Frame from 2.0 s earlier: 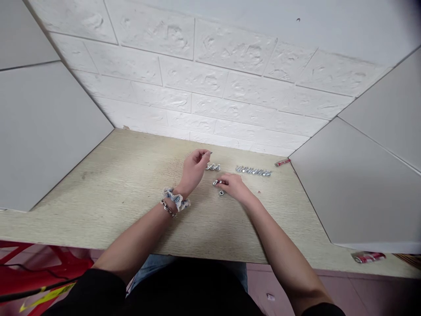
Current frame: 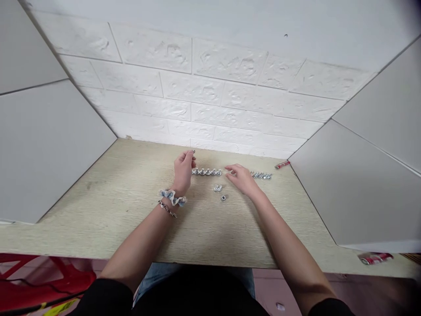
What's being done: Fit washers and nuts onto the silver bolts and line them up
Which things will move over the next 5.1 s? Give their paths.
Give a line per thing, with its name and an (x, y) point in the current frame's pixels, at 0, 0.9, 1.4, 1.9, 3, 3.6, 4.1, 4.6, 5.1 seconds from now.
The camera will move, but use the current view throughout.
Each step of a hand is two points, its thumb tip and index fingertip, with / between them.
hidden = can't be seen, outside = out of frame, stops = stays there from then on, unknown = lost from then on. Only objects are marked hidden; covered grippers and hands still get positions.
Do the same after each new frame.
silver bolt: (193, 152) (217, 174) (218, 172) (220, 174) (209, 168) (214, 177) (216, 179) stops
silver hex nut: hidden hidden hidden hidden hidden (224, 186) (219, 178) stops
left hand: (194, 151)/(194, 157) (223, 175)/(222, 173) (219, 168)/(222, 169) (223, 174)/(223, 174) (214, 172)/(214, 171) (218, 179)/(218, 182) (217, 182)/(222, 178) stops
right hand: (227, 175)/(223, 169) (220, 171)/(215, 170) (222, 168)/(220, 172) (220, 169)/(220, 173) (223, 200)/(224, 197) (225, 189)/(221, 188) (220, 181)/(212, 177) (218, 182)/(215, 181) (217, 181)/(224, 192)

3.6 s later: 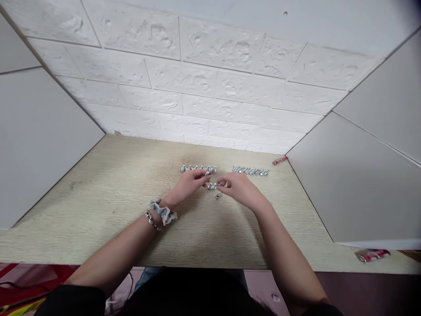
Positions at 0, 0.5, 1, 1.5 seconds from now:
silver hex nut: (218, 184) (213, 177) stops
right hand: (219, 187)/(215, 186) (213, 179)/(205, 175) (212, 181)/(209, 179) (210, 180)/(218, 191)

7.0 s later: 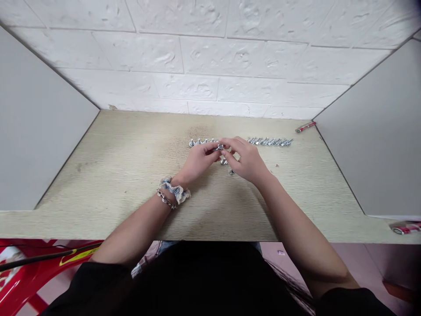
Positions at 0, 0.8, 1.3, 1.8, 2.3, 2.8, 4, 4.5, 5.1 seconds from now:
left hand: (222, 152)/(226, 154) (224, 154)/(227, 159) (228, 152)/(219, 164) (224, 144)/(232, 155) (221, 144)/(228, 143) (223, 146)/(221, 134) (233, 160)/(225, 133) (216, 137)/(212, 128) (235, 161)/(227, 136)
right hand: (225, 152)/(218, 145) (221, 154)/(216, 145) (224, 148)/(223, 149) (232, 139)/(226, 143) (234, 138)/(224, 141) (235, 143)/(213, 146) (216, 163)/(212, 137) (221, 153)/(215, 149) (216, 161)/(221, 129)

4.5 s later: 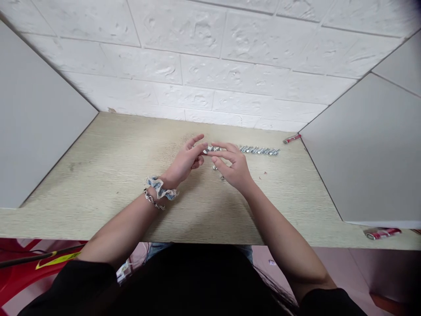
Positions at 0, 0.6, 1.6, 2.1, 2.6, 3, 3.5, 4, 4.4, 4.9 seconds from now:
silver bolt: (206, 152) hidden hidden (205, 149) hidden hidden hidden (223, 151) (233, 163) (237, 169)
silver hex nut: (206, 152) hidden hidden (205, 148) hidden hidden hidden (223, 151) (233, 163) (237, 169)
left hand: (209, 144)/(206, 136) (225, 167)/(220, 144) (225, 168)/(224, 145) (206, 142)/(196, 131) (225, 170)/(222, 143) (216, 153)/(203, 135) (216, 155)/(202, 135) (217, 152)/(212, 136) (217, 159)/(218, 162) (215, 162)/(217, 154)
right hand: (213, 159)/(208, 155) (208, 166)/(214, 137) (208, 167)/(209, 141) (212, 157)/(209, 156) (209, 164)/(209, 140) (208, 161)/(203, 152) (213, 157)/(208, 154) (225, 145)/(219, 149) (233, 163)/(233, 168) (230, 157)/(235, 164)

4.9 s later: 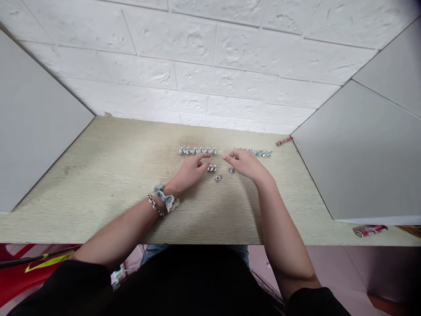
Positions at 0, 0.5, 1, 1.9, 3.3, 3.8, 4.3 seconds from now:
silver bolt: (214, 169) (213, 167) (213, 160) (213, 158) (215, 162) stops
silver washer: hidden hidden hidden (240, 170) (221, 160) stops
left hand: (209, 164)/(212, 157) (209, 165)/(215, 158) (216, 165)/(216, 158) (214, 163)/(213, 163) stops
right hand: (224, 159)/(229, 165) (217, 166)/(215, 169) (217, 157)/(218, 159) (243, 168)/(243, 165) (222, 166)/(222, 160) (222, 167)/(221, 161) (217, 169)/(215, 164)

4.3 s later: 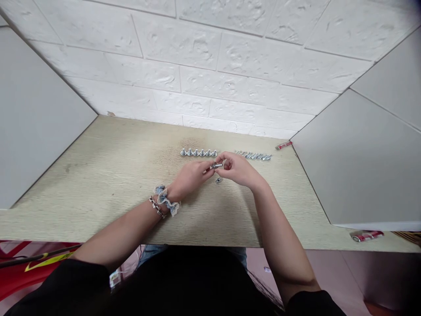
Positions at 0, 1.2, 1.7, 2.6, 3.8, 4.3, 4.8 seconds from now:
silver bolt: (217, 166) (211, 160) (209, 157) (211, 162) stops
silver washer: (222, 165) (209, 161) hidden hidden hidden hidden hidden
silver hex nut: (220, 179) (220, 179) (220, 179) (215, 160) stops
left hand: (214, 171)/(216, 166) (213, 163)/(215, 157) (211, 160)/(214, 159) (213, 165)/(217, 166) stops
right hand: (218, 171)/(217, 165) (216, 158)/(214, 159) (218, 181)/(221, 179) (216, 164)/(213, 160) (214, 159)/(220, 170) (214, 163)/(211, 160) (214, 158)/(223, 174)

